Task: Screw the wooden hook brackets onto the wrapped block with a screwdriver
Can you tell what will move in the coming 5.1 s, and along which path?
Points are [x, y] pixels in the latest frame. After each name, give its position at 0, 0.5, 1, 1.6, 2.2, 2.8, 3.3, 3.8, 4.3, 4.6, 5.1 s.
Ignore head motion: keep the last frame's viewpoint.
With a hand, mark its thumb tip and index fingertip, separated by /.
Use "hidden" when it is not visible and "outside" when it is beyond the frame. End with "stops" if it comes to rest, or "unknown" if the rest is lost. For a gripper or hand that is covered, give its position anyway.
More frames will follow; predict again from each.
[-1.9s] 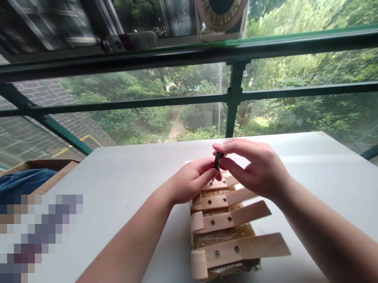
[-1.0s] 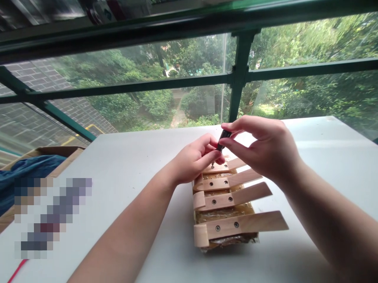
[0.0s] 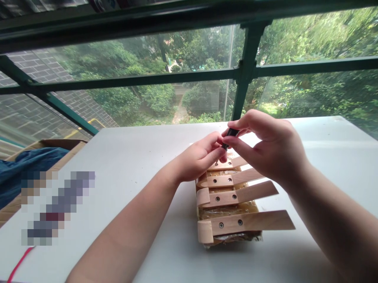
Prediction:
right hand: [230, 140]/[231, 135] [237, 143]/[232, 131] [234, 138]/[231, 139] [236, 143]/[232, 137] [233, 148]/[230, 135] [236, 144]/[231, 134] [234, 143]/[235, 137] [233, 142]/[234, 137] [235, 141]/[237, 138] [234, 141]/[237, 139] [232, 144]/[235, 141]

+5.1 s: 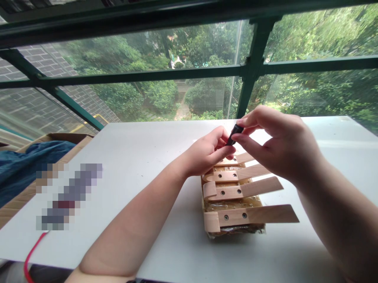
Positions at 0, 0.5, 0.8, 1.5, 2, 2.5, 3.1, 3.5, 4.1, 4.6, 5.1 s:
left hand: [238, 150]/[232, 145] [238, 149]/[232, 146] [238, 149]/[233, 146] [237, 150]/[231, 146] [237, 149]/[232, 147] [235, 147]/[238, 149] [235, 146]/[239, 150] stops
right hand: [240, 139]/[242, 136] [246, 139]/[237, 131] [246, 136]/[239, 132] [244, 137]/[245, 135] [248, 135]/[234, 130] [244, 136]/[242, 132] [244, 134]/[243, 134] [249, 136]/[236, 129] [243, 136]/[246, 138] [241, 135]/[244, 139] [240, 135]/[247, 141]

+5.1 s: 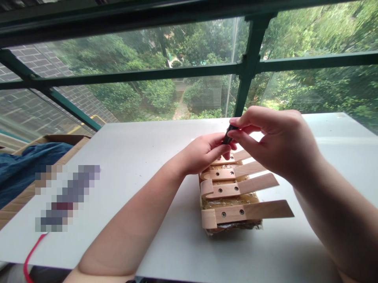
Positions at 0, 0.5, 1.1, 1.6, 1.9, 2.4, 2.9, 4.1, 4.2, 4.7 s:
left hand: [232, 147]/[234, 151] [233, 147]/[233, 151] [234, 148]/[233, 151] [232, 144]/[233, 150] [231, 145]/[232, 152] [232, 146]/[235, 146] [234, 146]/[232, 141] [234, 148]/[235, 143] [234, 150]/[234, 144] [233, 149]/[232, 146]
right hand: [235, 133]/[242, 138] [234, 133]/[242, 137] [236, 134]/[240, 137] [239, 133]/[233, 133] [235, 135]/[228, 134] [234, 133]/[237, 133] [236, 131]/[236, 131] [233, 134]/[246, 135] [231, 134]/[248, 137] [242, 141]/[230, 139]

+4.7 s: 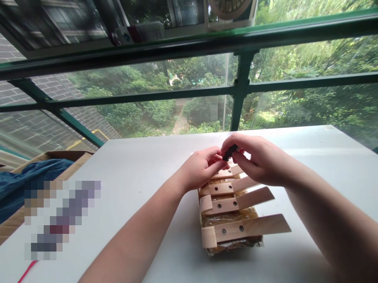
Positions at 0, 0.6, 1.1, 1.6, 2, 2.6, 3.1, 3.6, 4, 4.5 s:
left hand: [229, 164]/[229, 161] [228, 169]/[226, 166] [227, 168]/[228, 165] [226, 168]/[223, 169] [226, 169]/[225, 171] [226, 164]/[221, 167] [225, 165]/[223, 166] [225, 166]/[222, 169] stops
right hand: [237, 157]/[226, 156] [229, 157]/[229, 156] [234, 161]/[218, 150] [224, 159]/[229, 156] [230, 159]/[223, 155] [223, 156]/[227, 153] [234, 155]/[222, 147] [225, 158]/[229, 154] [236, 156]/[223, 151] [228, 156]/[228, 154]

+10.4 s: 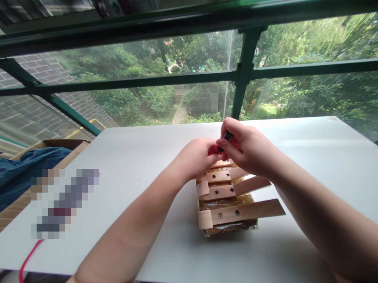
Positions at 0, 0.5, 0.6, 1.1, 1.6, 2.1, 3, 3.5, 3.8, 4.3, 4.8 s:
left hand: [222, 156]/[223, 163] [224, 155]/[223, 157] [225, 154]/[222, 152] [227, 154]/[221, 156] [225, 154]/[220, 158] [226, 154]/[223, 157] [227, 154]/[224, 158] [226, 154]/[221, 161] [227, 155]/[223, 157] stops
right hand: [221, 145]/[226, 144] [221, 141]/[228, 142] [222, 139]/[227, 140] [234, 140]/[223, 137] [221, 140]/[232, 142] [234, 141]/[228, 137] [238, 139]/[224, 136] [230, 140]/[231, 139] [226, 137]/[237, 141] [241, 144]/[221, 138] [224, 142]/[238, 144]

